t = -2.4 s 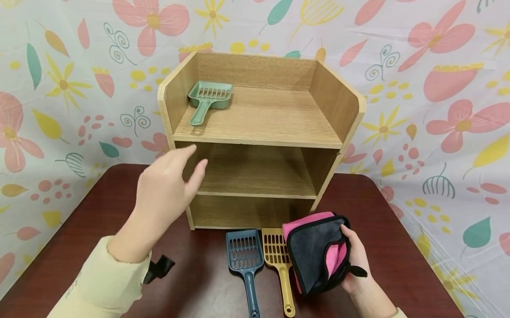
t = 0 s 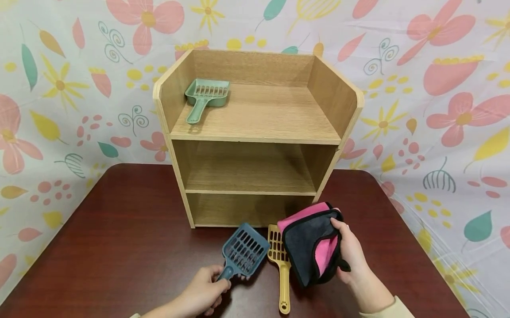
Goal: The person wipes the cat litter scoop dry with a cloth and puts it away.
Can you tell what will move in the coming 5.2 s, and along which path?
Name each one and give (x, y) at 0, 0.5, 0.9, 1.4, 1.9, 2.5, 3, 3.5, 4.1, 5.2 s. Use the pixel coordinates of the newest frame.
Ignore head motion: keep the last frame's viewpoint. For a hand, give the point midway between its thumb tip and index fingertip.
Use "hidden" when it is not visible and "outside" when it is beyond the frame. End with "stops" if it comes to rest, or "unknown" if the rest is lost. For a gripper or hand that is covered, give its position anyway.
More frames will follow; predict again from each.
blue litter scoop: (241, 254) (248, 237) (259, 258) (258, 259) (252, 253) (260, 236) (257, 242) (251, 245) (260, 242) (258, 243)
pink and dark gray cloth: (312, 244) (308, 248) (302, 245) (286, 248) (283, 249) (289, 237) (292, 238) (282, 251) (286, 240) (288, 245)
left hand: (240, 283) (241, 263) (252, 279) (257, 273) (248, 264) (249, 239) (244, 240) (257, 246) (251, 239) (245, 236)
right hand: (337, 215) (329, 220) (324, 216) (284, 238) (289, 232) (297, 229) (298, 229) (277, 239) (289, 227) (288, 233)

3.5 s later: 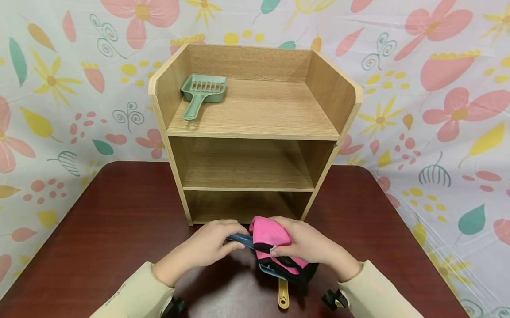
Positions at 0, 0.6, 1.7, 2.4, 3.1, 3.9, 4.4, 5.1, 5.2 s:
blue litter scoop: (250, 242) (259, 239) (256, 240) (254, 235) (256, 226) (259, 218) (266, 218) stops
pink and dark gray cloth: (280, 247) (285, 236) (287, 241) (277, 233) (285, 224) (289, 228) (290, 228) (293, 231) (294, 230)
left hand: (255, 242) (250, 235) (244, 233) (253, 231) (240, 225) (240, 226) (258, 235) (259, 240) (258, 240)
right hand: (276, 236) (288, 223) (286, 230) (278, 223) (293, 212) (298, 216) (300, 214) (306, 217) (307, 216)

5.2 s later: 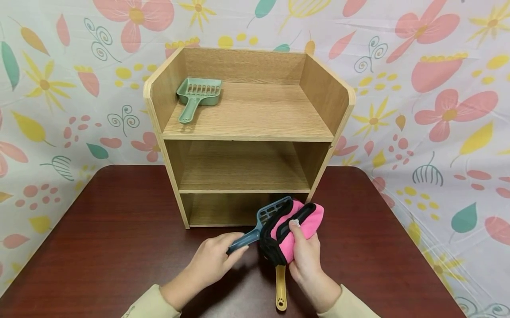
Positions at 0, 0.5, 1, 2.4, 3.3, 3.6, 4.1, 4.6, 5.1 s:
blue litter scoop: (264, 222) (262, 222) (262, 220) (261, 235) (261, 232) (260, 230) (258, 229) (252, 228) (251, 229)
pink and dark gray cloth: (291, 231) (293, 228) (286, 233) (291, 242) (292, 236) (292, 233) (299, 229) (276, 232) (285, 227)
left hand: (255, 242) (250, 243) (255, 242) (246, 243) (246, 240) (245, 239) (239, 237) (244, 236) (244, 238)
right hand: (304, 217) (307, 214) (297, 218) (296, 222) (298, 217) (302, 214) (308, 212) (283, 220) (277, 226)

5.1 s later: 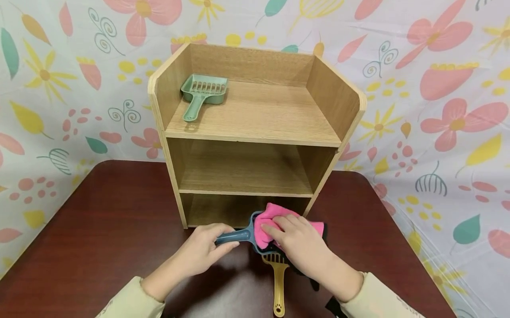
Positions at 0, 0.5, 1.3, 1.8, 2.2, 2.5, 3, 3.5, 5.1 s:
pink and dark gray cloth: (287, 232) (302, 228) (288, 239) (301, 236) (288, 240) (291, 242) (299, 236) (287, 244) hidden
right hand: (279, 230) (297, 226) (281, 238) (297, 236) (284, 244) (288, 245) (297, 239) (284, 249) unknown

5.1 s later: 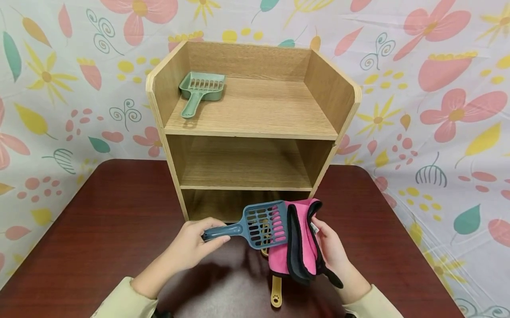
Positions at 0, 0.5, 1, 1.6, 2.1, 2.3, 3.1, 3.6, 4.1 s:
blue litter scoop: (257, 226) (262, 229) (264, 232) (264, 224) (269, 219) (272, 218) stops
pink and dark gray cloth: hidden (291, 242) (291, 246) (293, 234) (289, 234) (289, 236) (303, 227) (288, 237) (299, 232)
left hand: (236, 235) (245, 236) (247, 239) (252, 237) (265, 242) (269, 244) (262, 244) stops

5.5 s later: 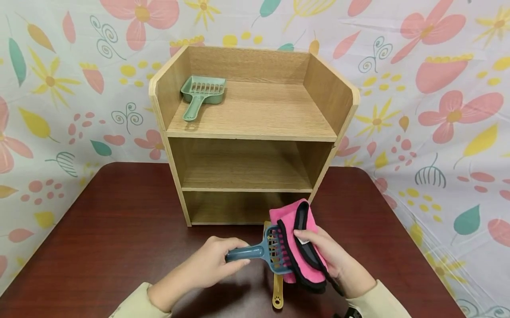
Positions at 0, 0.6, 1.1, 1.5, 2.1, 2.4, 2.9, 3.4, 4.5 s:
blue litter scoop: (271, 250) (272, 242) (264, 231) (264, 218) (262, 170) (259, 143) (251, 123) (243, 119) (244, 104)
pink and dark gray cloth: (300, 245) (305, 236) (321, 237) (327, 238) (329, 243) (328, 244) (324, 243) (322, 244) (321, 247)
left hand: (258, 258) (253, 250) (238, 240) (233, 229) (225, 190) (223, 165) (227, 140) (234, 155) (249, 133)
right hand: (299, 231) (307, 221) (326, 222) (334, 222) (337, 227) (336, 228) (331, 227) (330, 227) (328, 230)

